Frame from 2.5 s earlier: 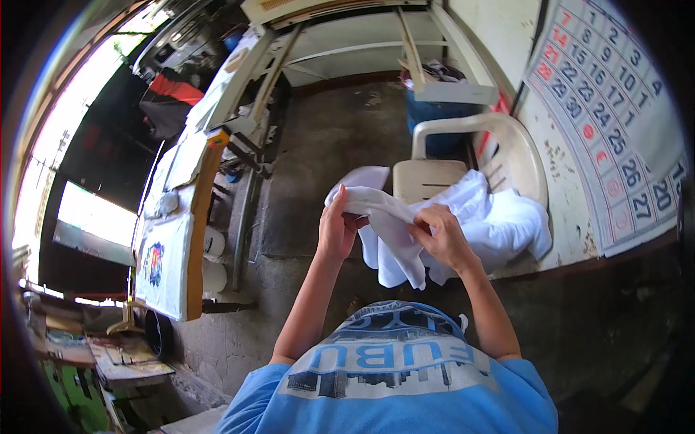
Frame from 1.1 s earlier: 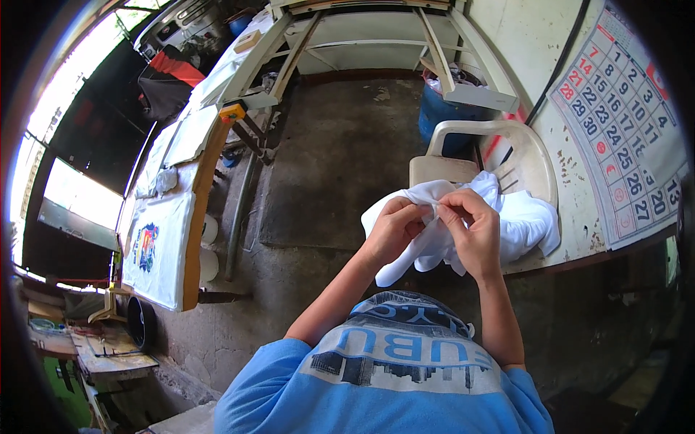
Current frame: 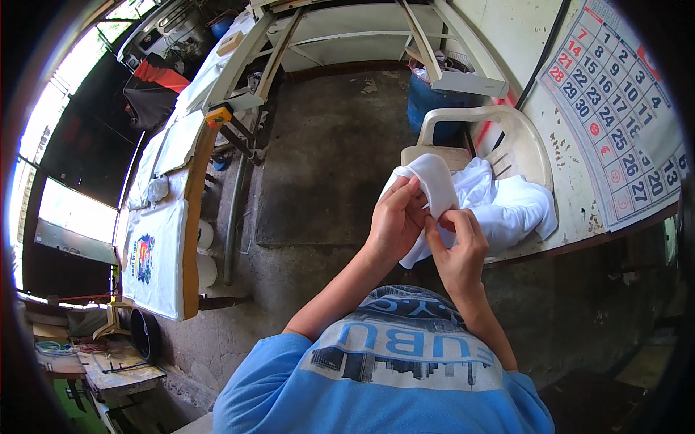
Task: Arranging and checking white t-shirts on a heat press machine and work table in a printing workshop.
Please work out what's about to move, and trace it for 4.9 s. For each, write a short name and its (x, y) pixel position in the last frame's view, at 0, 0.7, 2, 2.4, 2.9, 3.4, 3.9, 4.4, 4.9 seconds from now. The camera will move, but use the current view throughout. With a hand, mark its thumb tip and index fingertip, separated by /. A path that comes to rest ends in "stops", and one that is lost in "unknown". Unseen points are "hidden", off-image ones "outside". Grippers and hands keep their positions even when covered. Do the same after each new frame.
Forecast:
plain white fabric piece: (428, 190) (416, 179) (422, 214) (427, 220) (424, 210) (425, 216) (429, 221) (394, 218) (290, 240)
plain white fabric piece: hidden hidden hidden hidden hidden hidden hidden (427, 227) (450, 227)
left hand: (415, 178)/(430, 177) (413, 180)/(428, 173) (417, 193)/(433, 189) (417, 196)/(430, 195) (417, 195)/(431, 197) (416, 197)/(428, 198) (414, 199)/(428, 197) (362, 197)/(375, 194) (200, 235)/(209, 222)
right hand: (435, 222)/(445, 220) (438, 202)/(445, 191) (451, 198)/(455, 193) (448, 203)/(451, 200) (438, 207)/(445, 202) (444, 203)/(450, 202) (457, 200)/(462, 196) (441, 200)/(437, 206) (529, 188)/(526, 186)

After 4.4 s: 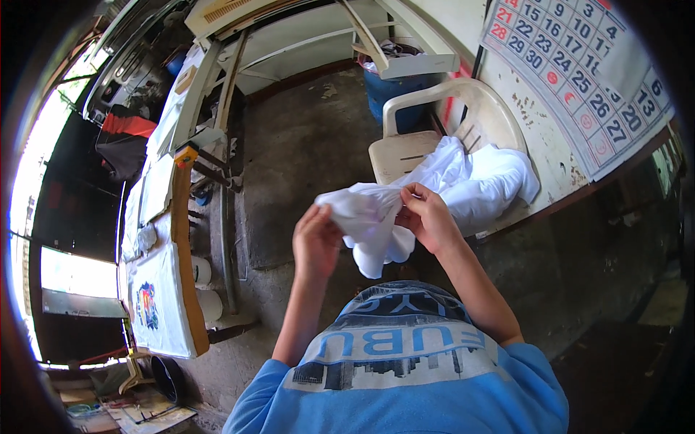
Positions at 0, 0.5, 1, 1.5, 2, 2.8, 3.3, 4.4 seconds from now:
plain white fabric piece: (362, 220) (274, 260) (264, 273) (304, 238) (325, 209) (375, 212) (377, 212) (340, 215)
plain white fabric piece: (393, 222) (430, 213) (459, 199) (480, 197) stops
left hand: (326, 207)/(339, 201) (191, 275)/(195, 261) (205, 263)/(208, 251) (269, 220)/(278, 211) (313, 192)/(336, 176) (354, 175)/(378, 165) (363, 173)/(382, 173) (267, 203)/(286, 192)
right hand: (406, 191)/(403, 198) (502, 156)/(498, 155) (530, 177)/(532, 178) (382, 171)/(376, 160) (353, 188)/(350, 169) (398, 164)/(400, 164) (399, 171)/(403, 170) (391, 182)/(385, 180)

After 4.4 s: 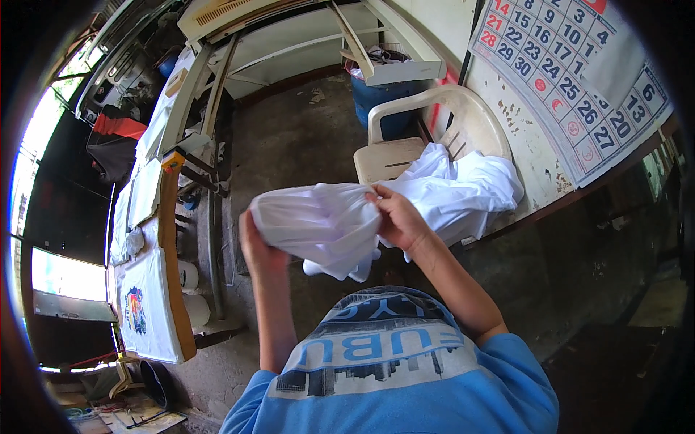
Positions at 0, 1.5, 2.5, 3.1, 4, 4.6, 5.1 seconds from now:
plain white fabric piece: (317, 226) (237, 284) (352, 233) (435, 206) hidden hidden hidden
plain white fabric piece: (350, 230) (418, 210) (453, 201) hidden hidden hidden hidden
left hand: (247, 213)/(265, 201) (157, 290)/(164, 278) (297, 200)/(310, 200) (312, 223)/(320, 222) (364, 298)/(361, 302) (317, 288)/(320, 291) (290, 286)/(291, 283)
right hand: (369, 192)/(363, 190) (480, 174)/(476, 164) (345, 204)/(337, 207) (480, 242)/(478, 247) (404, 257)/(408, 260) (341, 263)/(345, 260) (303, 252)/(310, 249)

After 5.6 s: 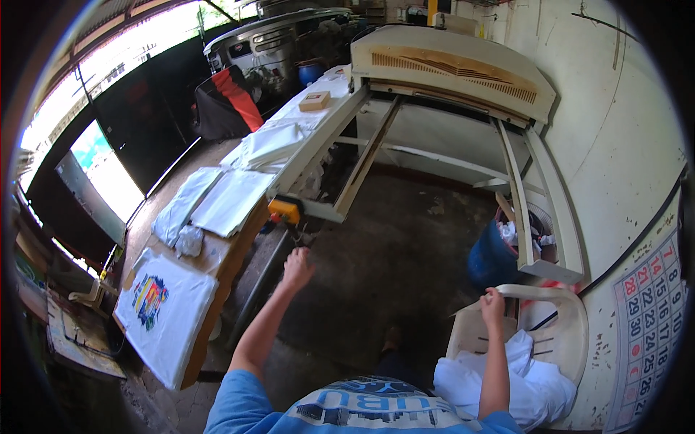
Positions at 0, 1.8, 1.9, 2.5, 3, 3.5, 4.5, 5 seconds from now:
left hand: (312, 266)/(307, 252) (340, 229)/(338, 206) (339, 229)/(338, 206) (343, 226)/(336, 206) (337, 218)/(328, 209) (339, 213)/(326, 208) (346, 193)/(331, 178) (346, 196)/(332, 182)
right hand: (483, 298)/(489, 290) (521, 279)/(532, 274) (521, 279)/(532, 274) (522, 276)/(533, 270) (531, 277)/(539, 265) (528, 263)/(539, 264) (538, 251)/(550, 246) (537, 250)/(549, 246)

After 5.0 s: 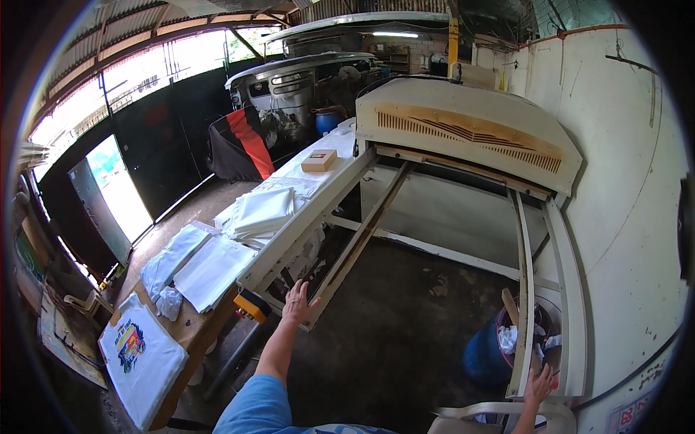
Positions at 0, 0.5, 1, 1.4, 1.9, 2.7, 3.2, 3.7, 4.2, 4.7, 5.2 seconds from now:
sliding heat press tray: (462, 170) (462, 170) (462, 170) (462, 170) (462, 170) (397, 250) (374, 255) stops
white printed t-shirt panel: hidden hidden hidden (389, 194) (389, 194) (389, 194) (389, 194) (362, 229) (332, 268) (325, 291) (325, 291)
white printed t-shirt panel: hidden hidden hidden (501, 264) (501, 264) (501, 264) (501, 264) (501, 264) (501, 264) (510, 263) (458, 306)
left hand: (319, 300)/(305, 281) (310, 318)/(300, 314) (307, 322)/(301, 317) (307, 326)/(304, 320) (302, 318)/(301, 311) (271, 242)/(271, 242) (286, 248)/(287, 248) (291, 243)/(286, 241) (224, 303)/(225, 304) (174, 379)/(176, 380) (238, 315)/(245, 317)
right hand: (534, 372)/(550, 365) (521, 381)/(528, 383) (516, 387)/(527, 386) (514, 391)/(527, 386) (514, 390)/(526, 386) (364, 422)/(367, 416) outside outside (456, 345)/(457, 346) (465, 302)/(470, 302) (390, 358)/(394, 361)

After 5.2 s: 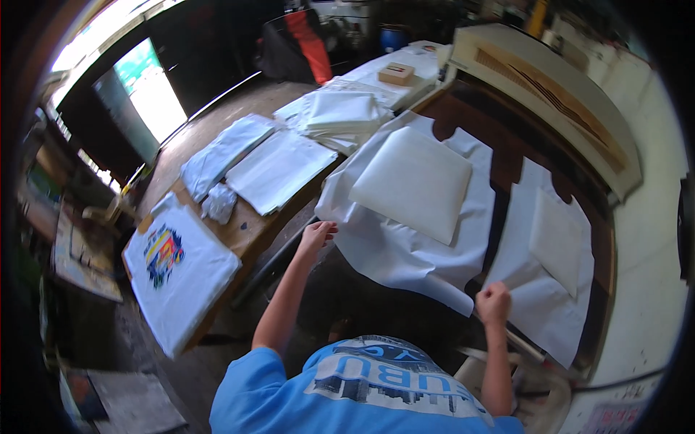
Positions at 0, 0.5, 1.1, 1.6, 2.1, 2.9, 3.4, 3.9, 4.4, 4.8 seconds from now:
white printed t-shirt panel: (543, 260) (527, 265) stops
transfer paper sheet: (413, 184) (413, 184) (406, 190) (358, 207) (376, 202) (382, 222) (275, 252) (233, 249) (329, 88) (342, 71)
transfer paper sheet: (557, 239) (557, 239) (488, 241) (344, 239) (407, 257) (396, 245) (179, 278) (141, 249) (303, 82) (315, 56)
left hand: (328, 224)/(334, 226) (356, 193)/(356, 196) (354, 222)/(354, 225) (347, 264)/(353, 267) (352, 266)/(352, 269) (357, 279)/(358, 283) (264, 276)/(289, 276) (224, 273)/(243, 276) (226, 247)/(219, 247) (240, 240)/(217, 246)
right hand: (486, 292)/(489, 296) (468, 287)/(476, 290) (490, 258)/(492, 257) (362, 273)/(361, 270) (358, 299)/(364, 294) (402, 263)/(396, 265) (257, 277)/(263, 272) (252, 223)/(257, 229) (322, 68)/(326, 71) (340, 98)/(342, 99)

